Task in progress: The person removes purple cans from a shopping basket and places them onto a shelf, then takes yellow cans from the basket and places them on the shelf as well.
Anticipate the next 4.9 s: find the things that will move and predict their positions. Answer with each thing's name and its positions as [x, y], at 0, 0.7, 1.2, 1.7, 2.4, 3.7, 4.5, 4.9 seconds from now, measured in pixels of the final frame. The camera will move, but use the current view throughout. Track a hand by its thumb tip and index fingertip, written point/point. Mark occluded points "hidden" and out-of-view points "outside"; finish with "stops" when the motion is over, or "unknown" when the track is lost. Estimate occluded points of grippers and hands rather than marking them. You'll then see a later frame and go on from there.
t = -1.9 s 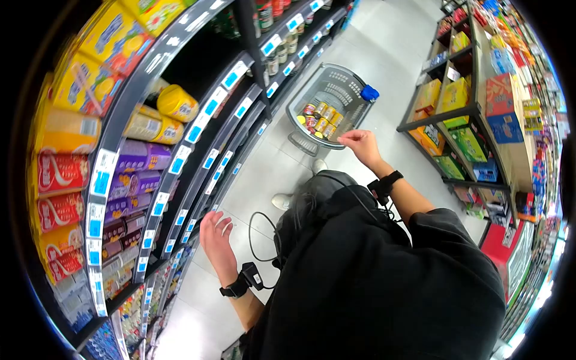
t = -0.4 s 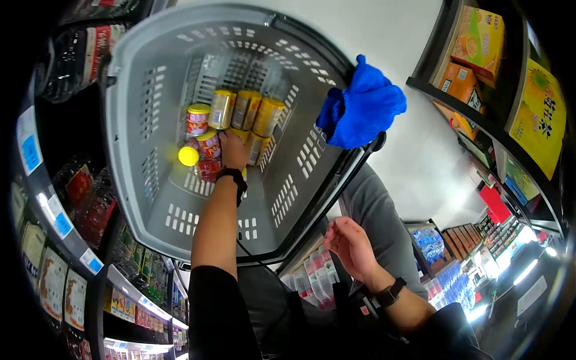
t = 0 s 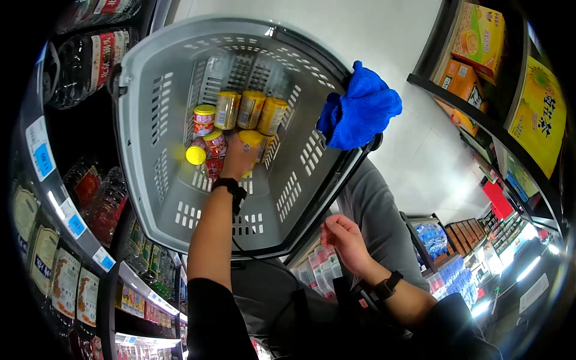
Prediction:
yellow can: [250, 144] [311, 240] [319, 244] [315, 245] [312, 247] outside hidden hidden
yellow can: [265, 148] [265, 148] hidden hidden [266, 157] outside hidden hidden
left hand: [255, 143]/[246, 133] [267, 168]/[261, 161] [277, 127]/[257, 122] [275, 125]/[264, 121] [276, 128]/[268, 126] unknown
right hand: [330, 219]/[325, 225] [305, 266]/[310, 216] [312, 261]/[311, 216] [306, 264]/[305, 217] [305, 265]/[303, 222] unknown

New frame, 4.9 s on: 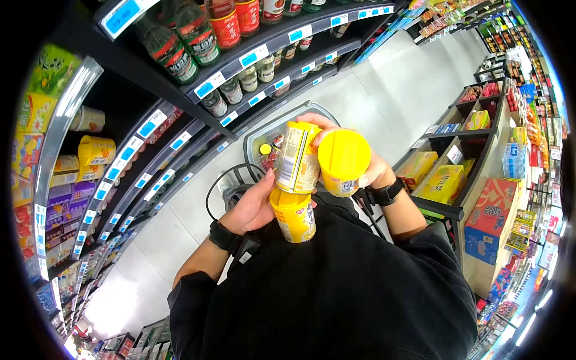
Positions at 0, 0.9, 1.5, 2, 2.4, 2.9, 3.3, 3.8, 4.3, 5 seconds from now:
yellow can: [343, 163] [228, 246] [187, 264] [115, 175] [113, 107] hidden hidden hidden hidden hidden
yellow can: [293, 215] [235, 274] [221, 289] [135, 301] [158, 316] [207, 299] [231, 298] [240, 296] [233, 293] hidden
yellow can: [299, 157] [215, 229] [184, 246] [107, 288] [143, 322] [205, 312] [233, 313] [241, 311] [233, 307] [234, 300]
white cup-shaped container: [87, 119] [87, 119] [87, 119] hidden hidden hidden hidden [102, 121] [113, 108] [109, 111]
left hand: [273, 167]/[307, 168] [191, 238]/[235, 215] [187, 260]/[202, 249] [110, 298]/[123, 285] [142, 323]/[146, 310] [195, 313]/[199, 299] [219, 310]/[224, 299] [224, 307]/[231, 296] [221, 303]/[228, 293] [218, 302]/[225, 292]
right hand: [365, 181]/[319, 139] [255, 275]/[203, 236] [188, 275]/[162, 244] [104, 160]/[108, 156] [101, 102]/[104, 80] [104, 79]/[100, 70] [77, 125]/[70, 116] [88, 123]/[88, 103] [107, 105]/[104, 84] [95, 104]/[95, 88]

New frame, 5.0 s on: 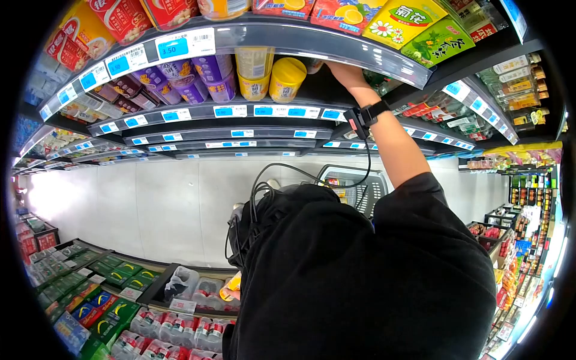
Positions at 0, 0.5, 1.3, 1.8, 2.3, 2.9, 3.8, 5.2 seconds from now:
yellow can: hidden hidden hidden hidden hidden hidden [216, 279] [246, 224]
yellow can: [230, 289] [234, 293] [228, 291] [234, 293] [229, 290] [231, 292] [194, 277] [293, 145]
yellow can: [287, 79] [287, 79] [287, 79] [287, 79] [287, 79] [287, 79] [290, 79] [336, 75]
left hand: [215, 282]/[224, 277] [216, 284]/[226, 278] [220, 287]/[230, 281] [221, 288]/[231, 282] [221, 288]/[231, 282] [218, 286]/[228, 281] [195, 275]/[204, 272] [258, 198]/[250, 169]
right hand: [319, 49]/[328, 38] [320, 39]/[324, 28] [340, 46]/[343, 38] [325, 54]/[331, 41] [316, 49]/[326, 28] [298, 42]/[309, 23] [297, 86]/[301, 60] [293, 152]/[303, 114]

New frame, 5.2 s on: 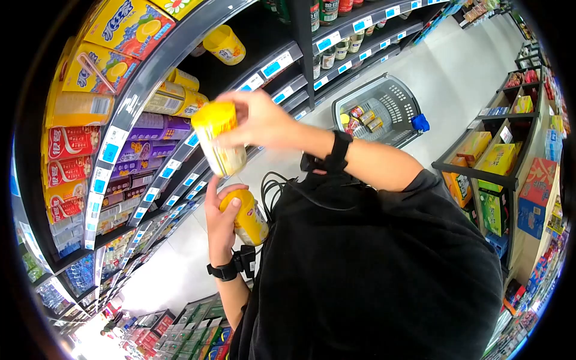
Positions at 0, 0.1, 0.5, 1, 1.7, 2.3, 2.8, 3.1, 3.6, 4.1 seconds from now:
yellow can: [246, 217] [240, 221] [231, 253] [243, 252] [244, 248] [244, 249] [243, 247] [242, 246] [239, 240] [233, 237]
yellow can: [219, 138] [214, 98] [197, 69] hidden hidden hidden hidden hidden hidden hidden
yellow can: [224, 45] [224, 45] [224, 45] [224, 45] [224, 45] [224, 45] [224, 45] [224, 45] [224, 45] [205, 70]
left hand: [235, 193]/[225, 171] [227, 197]/[219, 179] [194, 244]/[200, 228] [209, 246]/[210, 232] stops
right hand: [217, 145]/[212, 108] [211, 104]/[216, 65] [191, 74]/[193, 46] unknown

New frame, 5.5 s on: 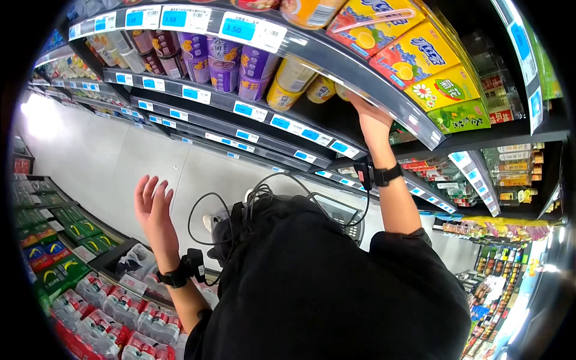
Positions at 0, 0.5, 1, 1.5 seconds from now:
left hand: [158, 188]/[149, 173] [140, 221]/[134, 211] [142, 213]/[136, 202] [141, 205]/[140, 198]
right hand: [346, 91]/[360, 79] [340, 75]/[348, 65] [329, 78]/[341, 65] [341, 106]/[350, 100]

